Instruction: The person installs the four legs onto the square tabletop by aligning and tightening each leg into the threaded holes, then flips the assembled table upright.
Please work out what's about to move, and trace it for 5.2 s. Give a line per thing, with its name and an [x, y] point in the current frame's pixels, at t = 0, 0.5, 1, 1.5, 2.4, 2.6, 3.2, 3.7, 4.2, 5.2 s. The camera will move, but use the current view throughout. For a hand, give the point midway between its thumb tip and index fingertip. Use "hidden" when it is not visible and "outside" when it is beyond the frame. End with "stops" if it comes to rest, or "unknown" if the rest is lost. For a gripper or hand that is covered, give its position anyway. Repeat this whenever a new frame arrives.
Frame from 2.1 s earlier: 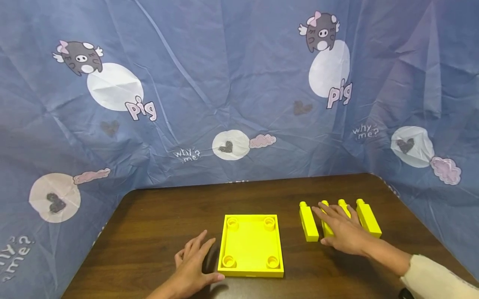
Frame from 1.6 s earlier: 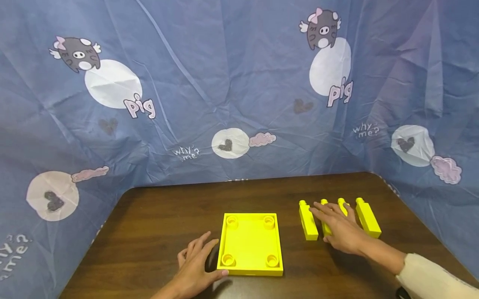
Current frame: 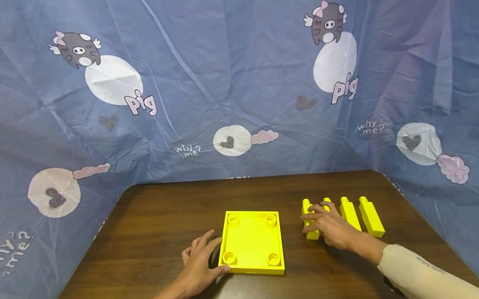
yellow square table leg: [310, 219] [308, 222] [305, 216] [304, 212] [282, 209] [279, 208] [266, 206] [255, 204] [249, 204] [236, 204]
right hand: [307, 224] [302, 223] [296, 215] [294, 210] [280, 196] [276, 196] [264, 193] [254, 192] [248, 191] [235, 191]

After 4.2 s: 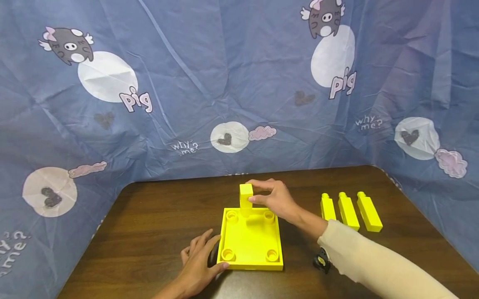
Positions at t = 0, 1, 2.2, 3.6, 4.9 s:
yellow square table leg: [246, 201] [234, 201] [228, 204] stops
right hand: [245, 188] [233, 189] [226, 194] stops

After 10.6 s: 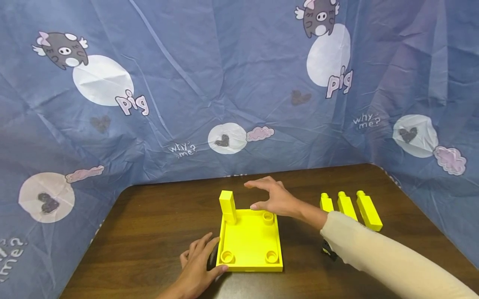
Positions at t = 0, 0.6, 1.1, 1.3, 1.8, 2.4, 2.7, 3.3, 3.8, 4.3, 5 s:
right hand: [245, 193] [263, 195] [277, 200] [284, 201] [298, 205] [310, 207] [314, 207] [320, 212] [322, 217] [321, 218] [313, 213]

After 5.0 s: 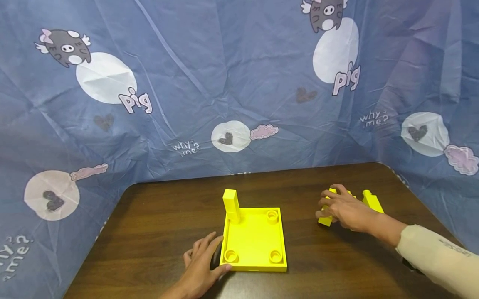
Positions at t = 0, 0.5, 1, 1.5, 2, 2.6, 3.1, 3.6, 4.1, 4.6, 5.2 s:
yellow square table leg: [329, 208] [325, 205] [321, 196] [307, 196] [293, 194] [279, 196] [273, 201] stops
right hand: [318, 213] [312, 209] [307, 196] [295, 196] [283, 195] [274, 188] [269, 189] [269, 190] [268, 192] [268, 192] [265, 190]

